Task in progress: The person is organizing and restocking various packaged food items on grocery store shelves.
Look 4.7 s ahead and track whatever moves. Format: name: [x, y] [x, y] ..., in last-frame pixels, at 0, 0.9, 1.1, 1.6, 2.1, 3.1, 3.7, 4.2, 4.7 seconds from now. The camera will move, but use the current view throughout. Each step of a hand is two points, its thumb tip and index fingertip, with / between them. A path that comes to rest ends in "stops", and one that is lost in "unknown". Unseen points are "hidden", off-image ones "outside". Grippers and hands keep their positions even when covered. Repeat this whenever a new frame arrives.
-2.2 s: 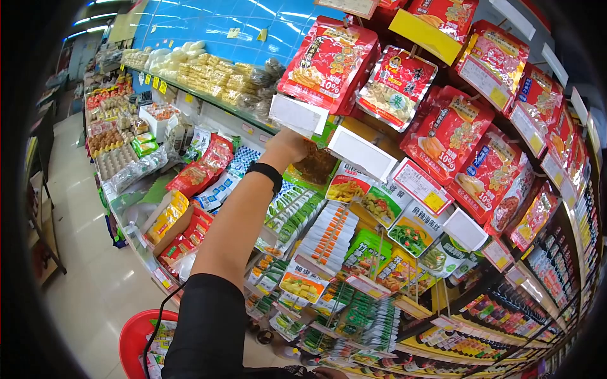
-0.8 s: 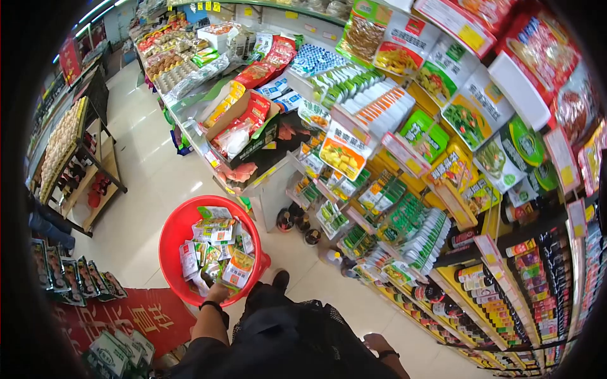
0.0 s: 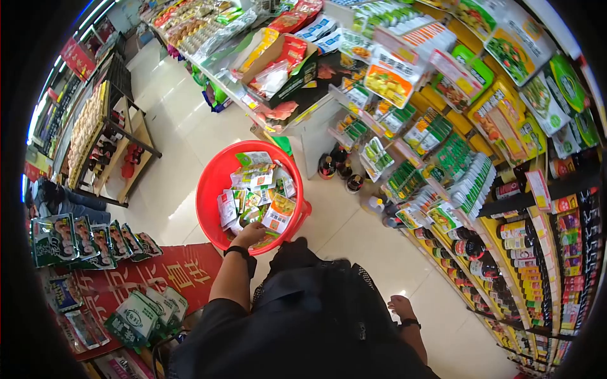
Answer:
green packet of pickled beans: hidden [253, 218] [253, 218] [262, 214] [265, 214] [258, 205] [262, 196] [285, 228] [302, 221]
left hand: [264, 230]/[265, 230] [240, 222]/[237, 219] [241, 220]/[239, 216] [258, 220]/[256, 214] [264, 223]/[262, 222] [243, 197]/[245, 196] [260, 186]/[263, 184] [293, 209]/[295, 206] [281, 194]/[284, 189]
right hand: [391, 297]/[389, 298] [355, 290]/[355, 290] [345, 289]/[344, 289] [342, 280]/[342, 278] [347, 286]/[346, 283] [353, 294]/[356, 292] [344, 276]/[350, 269] [310, 239]/[314, 228] [311, 238]/[318, 231]

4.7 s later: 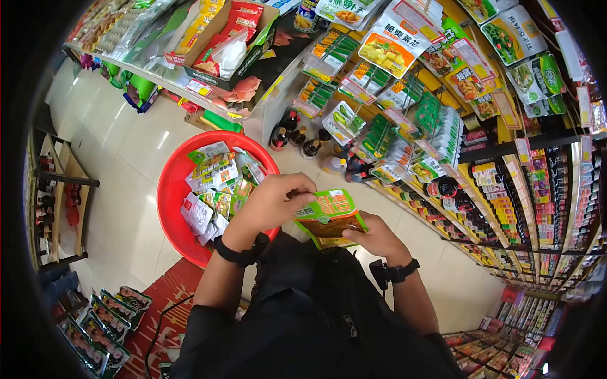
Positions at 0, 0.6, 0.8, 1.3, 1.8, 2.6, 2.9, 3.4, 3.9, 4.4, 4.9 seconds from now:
green packet of pickled beans: [330, 219] [374, 205] [407, 191] [437, 188] [462, 202] [477, 183] [487, 51] outside outside outside outside
left hand: [311, 200]/[311, 192] [360, 193]/[362, 179] [394, 198]/[395, 180] [438, 199]/[438, 176] [471, 206]/[485, 176] [477, 178]/[492, 145] [482, 22]/outside unknown
right hand: [344, 233]/[343, 221] [394, 220]/[384, 209] [426, 206]/[415, 194] [448, 219]/[437, 203] [459, 231]/[450, 216] [451, 223]/[444, 206] [423, 208]/[415, 197] [391, 241]/[388, 243] unknown

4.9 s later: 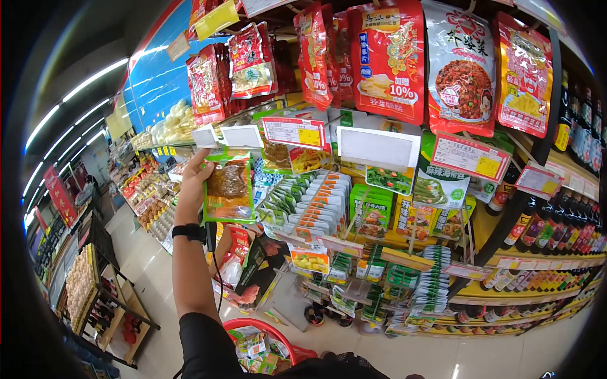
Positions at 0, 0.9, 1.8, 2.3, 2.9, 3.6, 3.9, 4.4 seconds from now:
green packet of pickled beans: [229, 184] [274, 150] stops
green packet of pickled beans: hidden hidden [278, 367] [263, 361] [300, 332] [309, 343] [285, 336] [266, 329]
left hand: [213, 164]/[213, 148] [210, 226]/[212, 214] [267, 373]/[266, 369] [259, 364]/[261, 363] [299, 353]/[306, 353] [290, 352]/[297, 335] [270, 346]/[276, 328] [249, 334]/[245, 302]
right hand: outside [396, 349]/[393, 341] [340, 375]/[340, 368] [317, 369]/[317, 361] [297, 362]/[301, 336] [310, 360]/[311, 338] [287, 358]/[284, 337] [280, 355]/[277, 327]

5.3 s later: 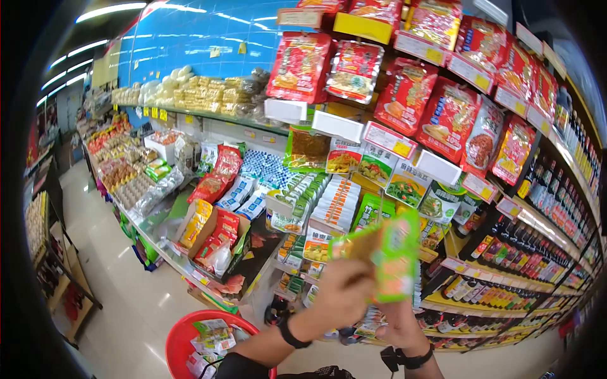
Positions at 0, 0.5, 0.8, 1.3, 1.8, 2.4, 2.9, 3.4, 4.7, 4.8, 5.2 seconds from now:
green packet of pickled beans: [377, 256] [356, 292] [325, 291] [290, 233] [295, 162] [295, 160] [301, 151] hidden hidden hidden hidden
left hand: [364, 291]/[369, 282] [307, 288]/[298, 263] [282, 290]/[270, 270] [245, 236]/[235, 209] [258, 152]/[256, 128] [272, 144]/[270, 122] [289, 137]/[291, 126] unknown
right hand: [374, 330]/[386, 284] [353, 295]/[355, 281] [310, 279]/[309, 261] [287, 148]/[284, 119] [297, 130]/[294, 98] [306, 180]/[290, 138] [406, 361]/[409, 354] unknown

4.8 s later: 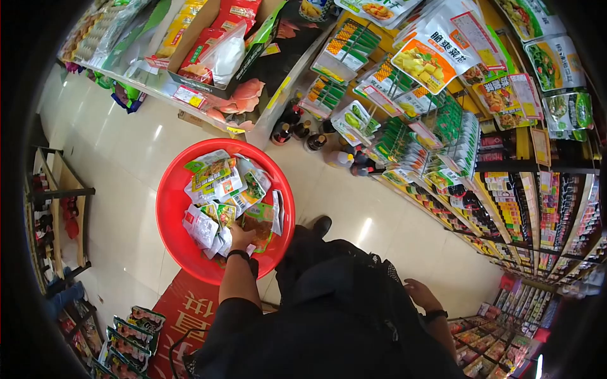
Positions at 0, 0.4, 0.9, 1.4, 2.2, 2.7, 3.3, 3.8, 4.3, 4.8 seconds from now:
green packet of pickled beans: [256, 226] [255, 227] [257, 225] [262, 225] [262, 223] [480, 207] [506, 231] [509, 242] [525, 236] [530, 234]
left hand: [253, 231]/[240, 222] [254, 235]/[249, 231] [263, 232]/[256, 225] [263, 226]/[258, 224] [247, 227]/[240, 217] [470, 198]/[470, 177] [501, 219]/[503, 206] [505, 232]/[508, 218] [500, 247]/[507, 226] [511, 248]/[519, 219]
right hand: [407, 287]/[407, 281] [400, 280]/[400, 274] [397, 277]/[396, 271] [393, 273]/[392, 266] [397, 253]/[394, 247] [482, 238]/[477, 210] [499, 248]/[493, 227] [501, 253]/[495, 232] [523, 251]/[518, 231] [520, 244]/[515, 224]

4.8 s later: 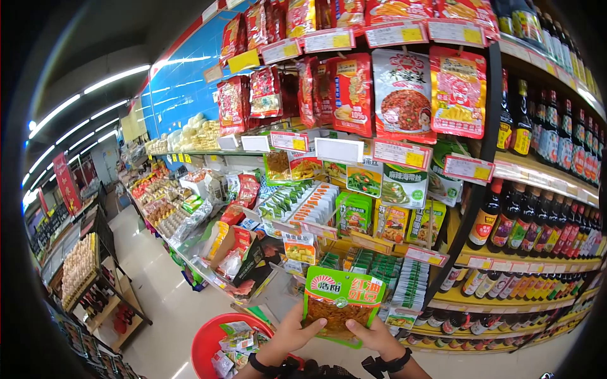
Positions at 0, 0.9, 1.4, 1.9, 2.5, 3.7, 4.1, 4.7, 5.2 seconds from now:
green packet of pickled beans: [341, 306] [235, 204] [246, 183] [243, 175] [250, 180] [277, 165] [277, 165] hidden hidden
left hand: [325, 322]/[321, 300] [220, 208]/[202, 189] [225, 187]/[217, 166] [224, 179]/[215, 158] [229, 178]/[224, 157] [241, 207]/[243, 202] [263, 361]/[264, 362] [254, 363]/[253, 362] [255, 363]/[250, 358]
right hand: [349, 320]/[344, 308] [230, 202]/[234, 174] [220, 169]/[223, 144] [221, 171]/[225, 144] [221, 182]/[223, 152] [338, 320]/[338, 306] outside outside outside

